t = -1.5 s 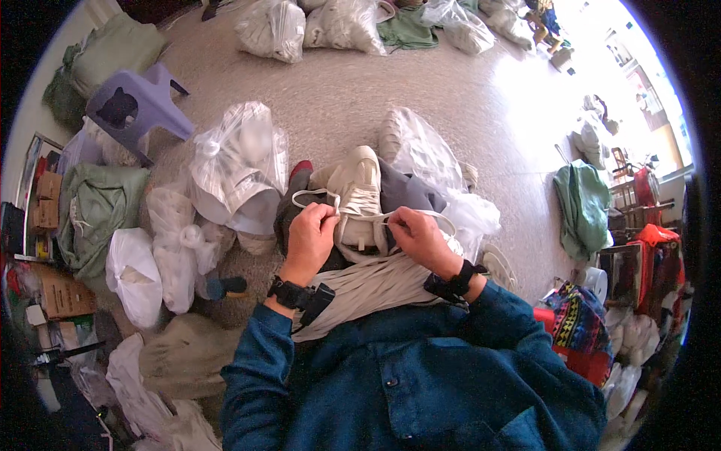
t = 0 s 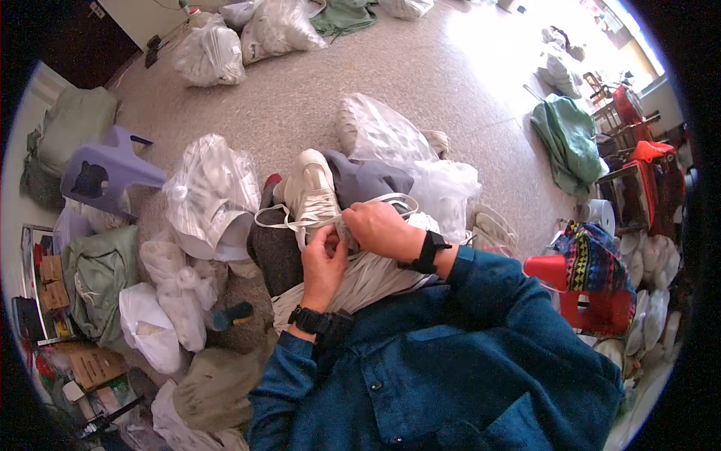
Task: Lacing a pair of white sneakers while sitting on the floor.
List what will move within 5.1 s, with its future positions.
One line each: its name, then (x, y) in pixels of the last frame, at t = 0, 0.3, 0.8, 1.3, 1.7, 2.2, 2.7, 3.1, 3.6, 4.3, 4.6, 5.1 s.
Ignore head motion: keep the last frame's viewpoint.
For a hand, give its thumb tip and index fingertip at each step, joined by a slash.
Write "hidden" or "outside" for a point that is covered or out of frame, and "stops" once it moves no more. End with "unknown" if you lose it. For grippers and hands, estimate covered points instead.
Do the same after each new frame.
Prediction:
white sneaker: (317, 201) (314, 202) (331, 199) (341, 208) (328, 306) (308, 352) (341, 334) stops
white shoelace: (321, 219) (318, 217) (335, 214) (336, 219) (328, 324) (309, 362) (340, 347) stops
left hand: (342, 239)/(340, 226) (342, 232)/(337, 222) (339, 232)/(339, 231) (322, 258)/(317, 247) (344, 337)/(336, 332) (307, 397)/(301, 395) (298, 387)/(281, 378) (288, 396)/(272, 388) (283, 390)/(263, 382) (313, 366)/(287, 345) (319, 371)/(294, 350) (325, 364)/(300, 341)
right hand: (354, 228)/(354, 223) (346, 227)/(349, 223) (363, 238)/(360, 219) (360, 219)/(361, 212) (354, 331)/(360, 326) (339, 373)/(337, 366) (345, 301)/(342, 290) (435, 157)/(434, 154) (333, 344)/(333, 323) (358, 325)/(364, 300) (364, 331)/(371, 309) (376, 325)/(381, 300)

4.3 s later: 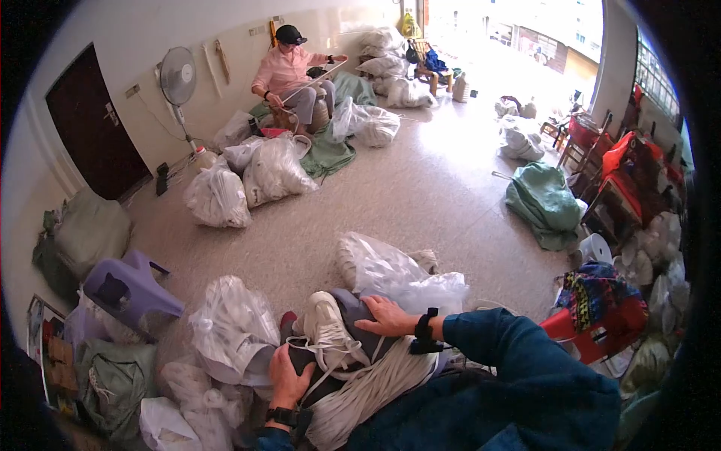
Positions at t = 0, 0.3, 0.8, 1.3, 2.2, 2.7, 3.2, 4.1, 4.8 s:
right hand: (358, 325)/(364, 300) (364, 331)/(371, 309) (375, 325)/(381, 300) stops

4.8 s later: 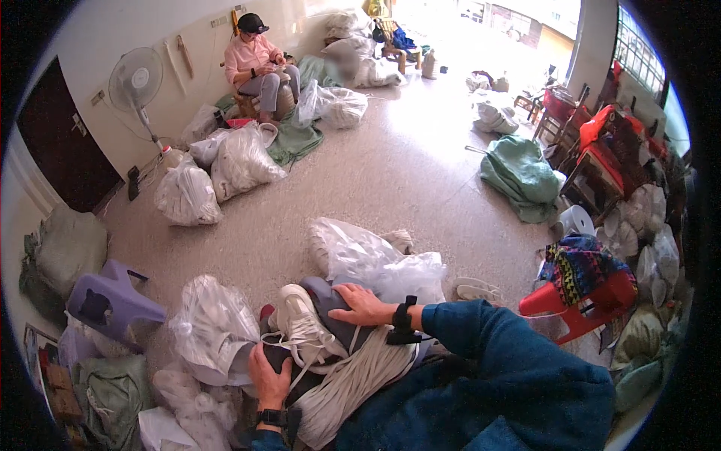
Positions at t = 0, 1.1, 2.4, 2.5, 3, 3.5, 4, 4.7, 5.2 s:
white shoelace: (305, 341) (305, 341) (305, 343) (304, 344) (297, 339) (326, 338) (310, 342) stops
left hand: (288, 362)/(261, 343) (290, 362)/(261, 344) (304, 359)/(289, 350) (304, 357)/(290, 349) (297, 352)/(295, 348) (301, 351)/(296, 349) (293, 345)/(292, 345) (306, 345)/(293, 340) (298, 352)/(292, 340)
right hand: (332, 315)/(336, 289) (333, 315)/(336, 288) (338, 363)/(331, 360) (335, 369)/(325, 365) (306, 348)/(313, 353) (441, 301)/(442, 296) (343, 348)/(342, 333) (339, 348)/(347, 339) (343, 349)/(349, 347)

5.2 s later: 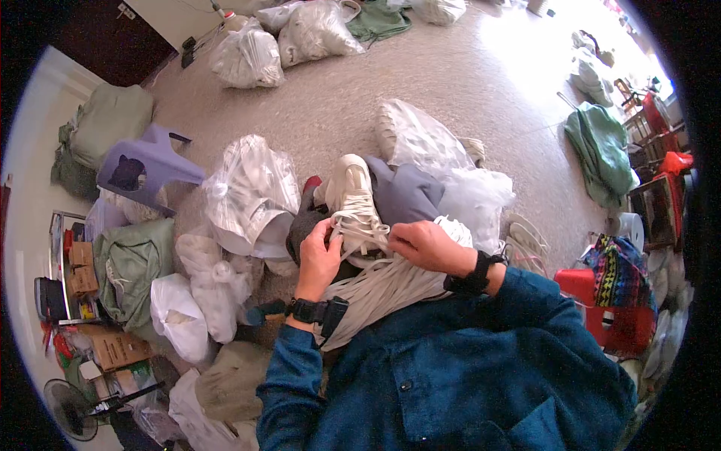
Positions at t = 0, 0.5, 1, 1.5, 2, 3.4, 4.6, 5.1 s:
left hand: (339, 234)/(336, 219) (333, 234)/(331, 224) (347, 245)/(344, 240) (343, 243)/(341, 235) (367, 239)/(366, 232) (312, 251)/(310, 242) (231, 242)/(235, 239) (298, 242)/(299, 244)
right hand: (392, 245)/(399, 244) (402, 265)/(405, 260) (380, 226)/(382, 215) (377, 240)/(382, 238) (390, 240)/(389, 219) (401, 268)/(398, 263) (480, 240)/(479, 247) (494, 179)/(484, 167)

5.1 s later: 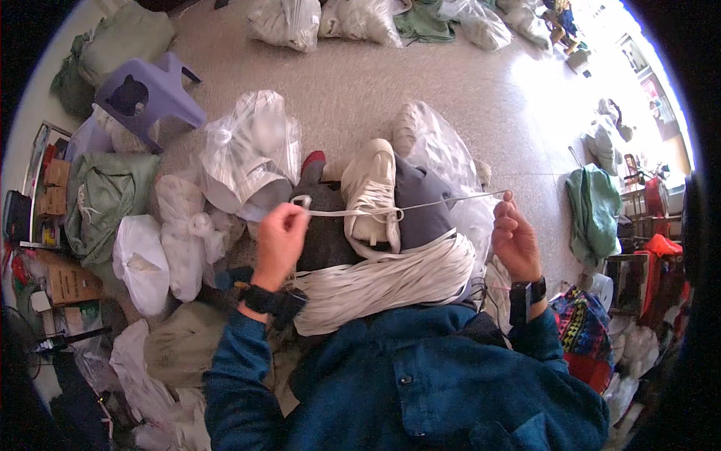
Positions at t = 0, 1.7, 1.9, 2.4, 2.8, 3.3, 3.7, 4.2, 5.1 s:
white shoelace: (375, 211) (374, 209) (375, 208) (373, 207) (367, 213) (362, 217) (353, 224) (370, 217) (353, 207)
left hand: (304, 213)/(303, 215) (378, 234)/(379, 223) (380, 232)/(381, 222) (381, 227)/(382, 223) (361, 239)/(361, 237) (324, 236)/(321, 235) (282, 257)/(280, 257) (318, 230)/(328, 234) (347, 220)/(345, 216)
right hand: (514, 207)/(509, 194) (404, 226)/(404, 222) (402, 223)/(406, 221) (396, 228)/(401, 223) (392, 240)/(402, 230) (380, 240)/(393, 220) (386, 239)/(394, 226) (388, 235)/(403, 194) (365, 225)/(366, 219)

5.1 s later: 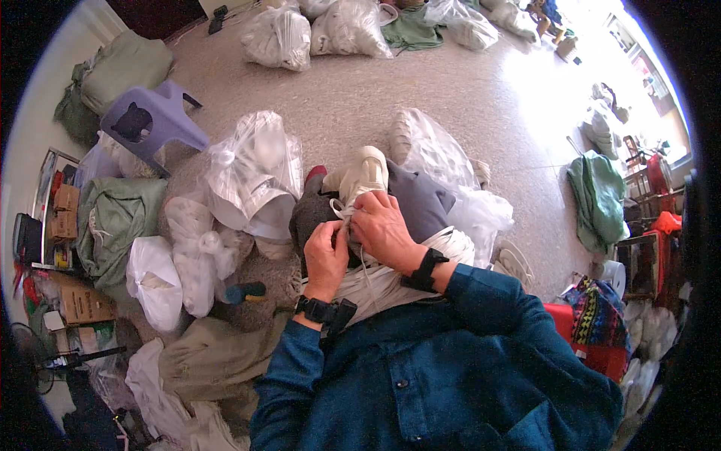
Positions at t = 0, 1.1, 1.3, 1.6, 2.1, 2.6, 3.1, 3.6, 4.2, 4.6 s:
white shoelace: (348, 214) (369, 227) (367, 226) (364, 228) (369, 228) (365, 224) (362, 223) (360, 216) (363, 225) (378, 220)
left hand: (344, 227)/(342, 224) (340, 214)/(346, 224) (334, 215)/(337, 216) (329, 216)/(331, 210) (339, 223)/(339, 221) (340, 220)/(338, 222) (335, 220)/(336, 221) (340, 210)/(336, 210) (359, 237)/(356, 232) (357, 229)/(355, 227)
right hand: (361, 231)/(362, 225) (413, 255)/(416, 253) (410, 256)/(413, 255) (394, 276)/(398, 273) (419, 264)/(428, 263) (385, 240)/(396, 220) (386, 238)/(396, 219) (389, 225)/(399, 216) (408, 261)/(405, 259) (424, 228)/(419, 238)

